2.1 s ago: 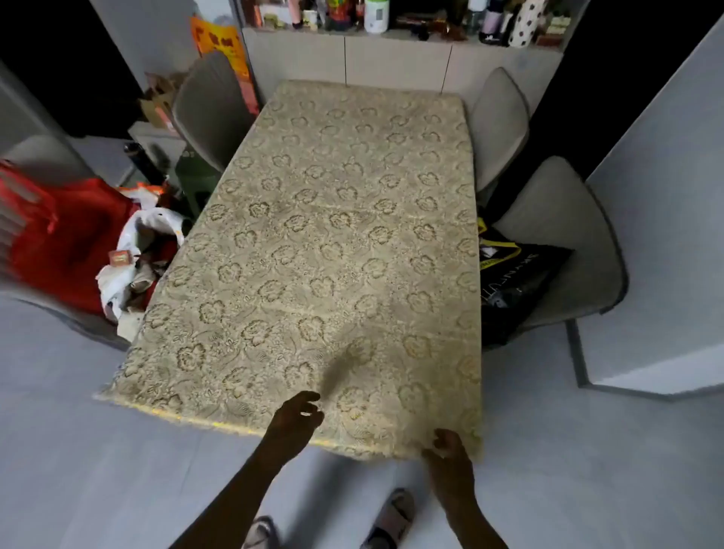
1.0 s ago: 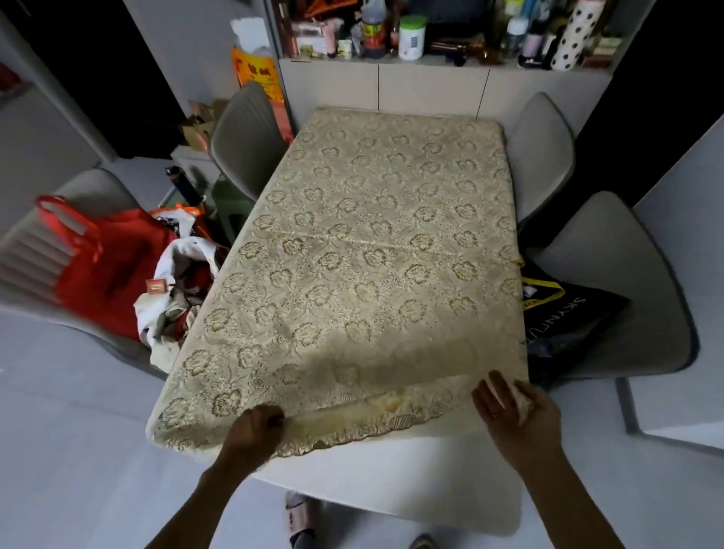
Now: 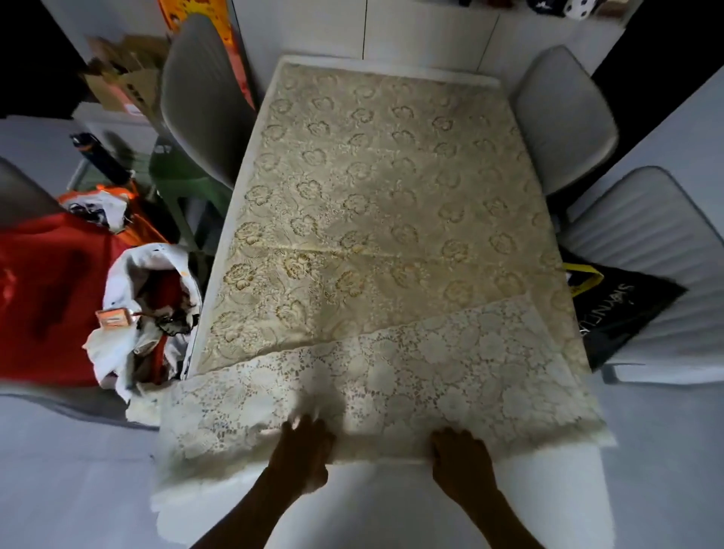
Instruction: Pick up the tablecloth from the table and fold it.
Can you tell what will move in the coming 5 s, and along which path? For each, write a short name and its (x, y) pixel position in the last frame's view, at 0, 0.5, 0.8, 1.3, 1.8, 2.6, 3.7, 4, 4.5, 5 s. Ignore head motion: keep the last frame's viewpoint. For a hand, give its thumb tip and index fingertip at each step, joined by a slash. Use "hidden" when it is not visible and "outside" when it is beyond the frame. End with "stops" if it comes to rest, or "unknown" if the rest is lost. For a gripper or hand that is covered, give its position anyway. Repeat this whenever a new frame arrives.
cream and gold lace tablecloth: (379, 272) (399, 332) (392, 331) (402, 326) (394, 310) (416, 289) (401, 337) (393, 330) (389, 330) (404, 321)
left hand: (307, 472)/(317, 459) (299, 491)/(313, 469) (291, 474)/(292, 412) (254, 478)/(269, 432) (280, 330)/(293, 314) (256, 431)/(259, 417) (287, 394)/(290, 370) (286, 368)/(292, 320) (284, 360)/(283, 339) (242, 345)/(219, 307)
right hand: (450, 476)/(444, 477) (462, 517)/(449, 489) (437, 440)/(417, 394) (425, 428)/(418, 379) (476, 347)/(477, 324) (427, 449)/(420, 439) (388, 406)/(379, 379) (413, 359)/(408, 319) (449, 342)/(445, 325) (338, 344)/(337, 306)

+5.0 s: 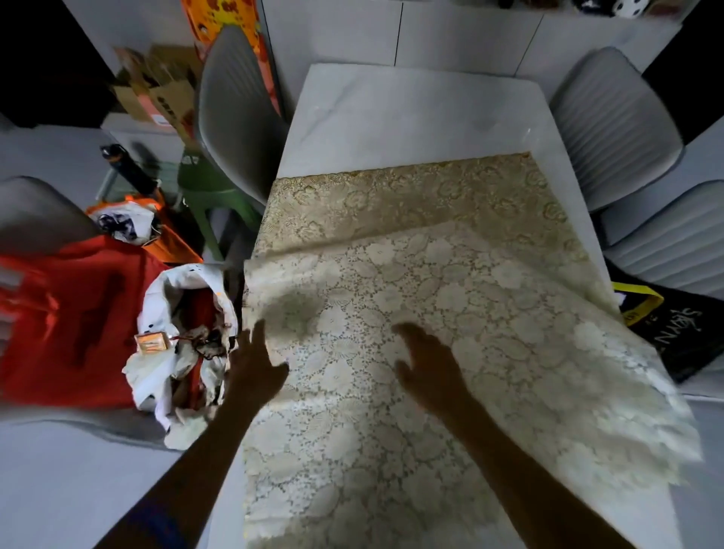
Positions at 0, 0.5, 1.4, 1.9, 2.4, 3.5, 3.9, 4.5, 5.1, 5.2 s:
cream and gold lace tablecloth: (447, 345) (433, 359) hidden hidden hidden hidden hidden hidden hidden hidden
left hand: (285, 377)/(261, 335) (268, 478)/(270, 438) outside unknown
right hand: (392, 382)/(388, 339) outside unknown

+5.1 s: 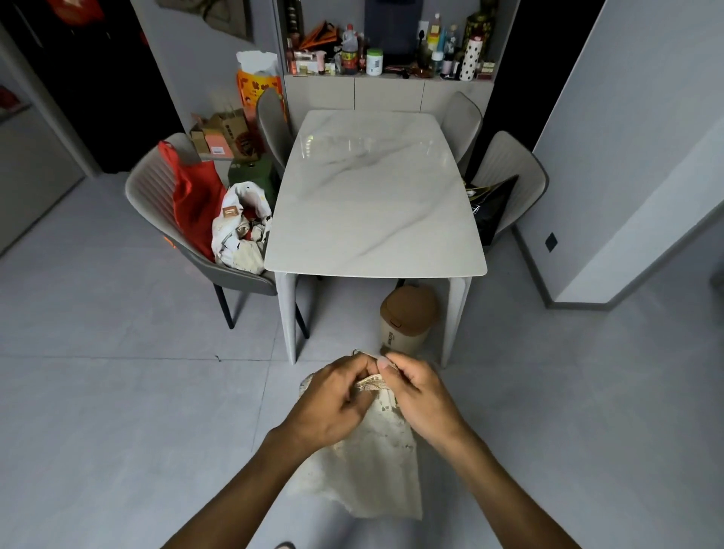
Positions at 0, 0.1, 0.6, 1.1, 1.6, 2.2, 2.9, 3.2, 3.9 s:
cream and gold lace tablecloth: (371, 458) (375, 458) (413, 463) (405, 489) (402, 479) (412, 477) (352, 395) (338, 382) (322, 359)
left hand: (371, 388)/(376, 379) (378, 391)/(387, 378) (352, 420)/(383, 411) (404, 420)/(410, 413) (349, 412)/(357, 403) (400, 400)/(401, 390) (334, 301)/(329, 289) (319, 246)/(312, 232) (239, 194)/(232, 189)
right hand: (381, 362)/(394, 385) (388, 365)/(394, 388) (420, 369)/(420, 397) (403, 440)/(390, 418) (406, 415)/(393, 406) (424, 401)/(408, 395) (392, 453)/(393, 451) (371, 439)/(385, 423) (443, 450)/(433, 452)

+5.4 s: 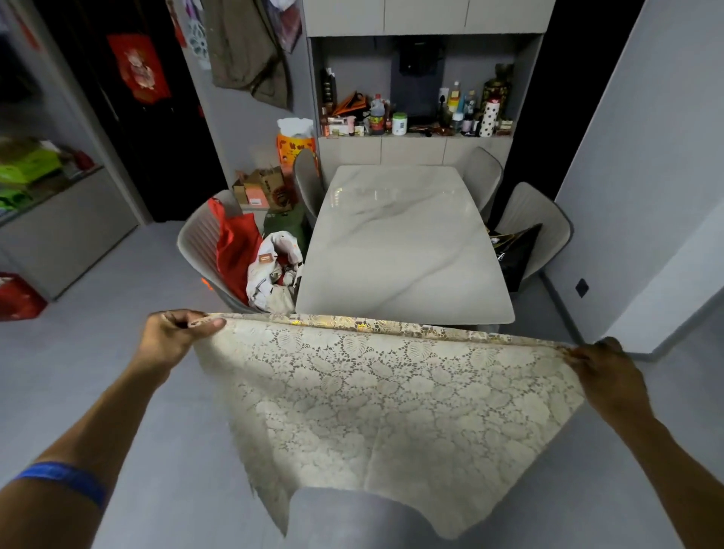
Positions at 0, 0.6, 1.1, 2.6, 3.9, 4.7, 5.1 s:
cream and gold lace tablecloth: (390, 408) (391, 400) (396, 409) (416, 441) (376, 454) (436, 402) (437, 404)
left hand: (224, 326)/(216, 328) (223, 343)/(225, 323) (214, 367)/(201, 368) (428, 489)/(419, 474) (327, 407)/(348, 408) (361, 346)/(361, 344) (355, 325)/(357, 310)
right hand: (576, 362)/(572, 373) (578, 361)/(581, 356) (578, 393)/(586, 400) (420, 449)/(414, 459) (473, 452)/(479, 450) (550, 352)/(554, 352) (550, 358)/(568, 356)

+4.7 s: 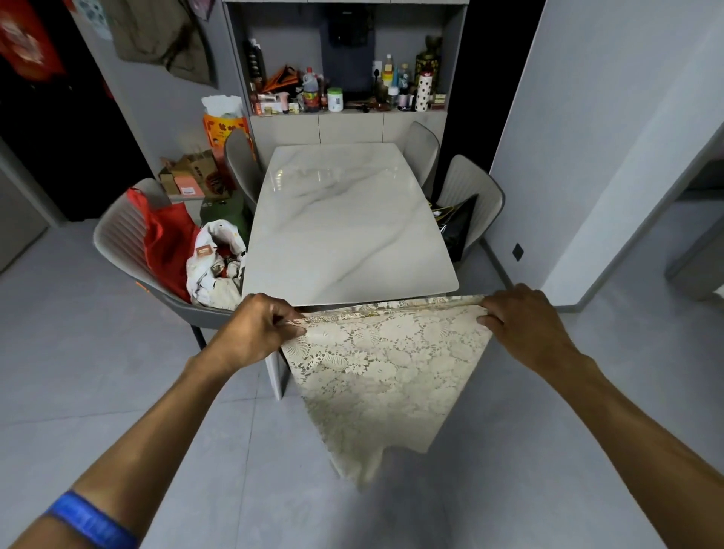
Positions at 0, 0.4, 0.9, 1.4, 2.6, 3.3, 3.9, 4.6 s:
cream and gold lace tablecloth: (382, 374) (381, 375) (378, 369) (389, 370) (433, 387) (344, 463) (411, 422) (446, 452)
left hand: (302, 329)/(303, 327) (292, 308)/(293, 292) (346, 315)/(337, 293) (309, 410)/(315, 401) (341, 401)/(331, 421) (284, 422)/(281, 420) (298, 423)/(299, 421) (358, 433)/(355, 423)
right hand: (483, 312)/(487, 312) (483, 318)/(498, 314) (414, 331)/(418, 265) (376, 269)/(384, 275) (505, 244)/(528, 217) (367, 397)/(370, 404) (400, 373)/(423, 379) (440, 396)/(472, 398)

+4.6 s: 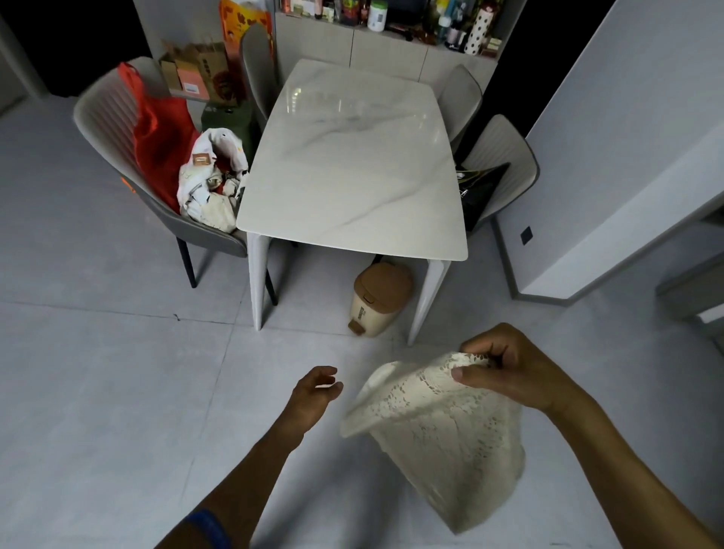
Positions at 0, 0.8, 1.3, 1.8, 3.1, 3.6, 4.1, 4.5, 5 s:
cream and gold lace tablecloth: (447, 430) (448, 462) (442, 440) (434, 423) (444, 370) (389, 421) (372, 434) (434, 425) (376, 406)
left hand: (343, 384)/(341, 374) (376, 429)/(385, 441) (346, 423)/(341, 433) (291, 375)/(306, 382) (370, 397)/(374, 382) (402, 399)/(430, 360) (318, 437)/(326, 411) (294, 401)/(286, 403) (426, 391)/(403, 373)
right hand: (451, 371)/(489, 381) (478, 414)/(480, 426) (476, 410)/(482, 420) (482, 390)/(475, 394) (521, 316)/(503, 295) (455, 395)/(479, 341) (373, 387)/(380, 390) (493, 377)/(504, 385) (404, 387)/(404, 367)

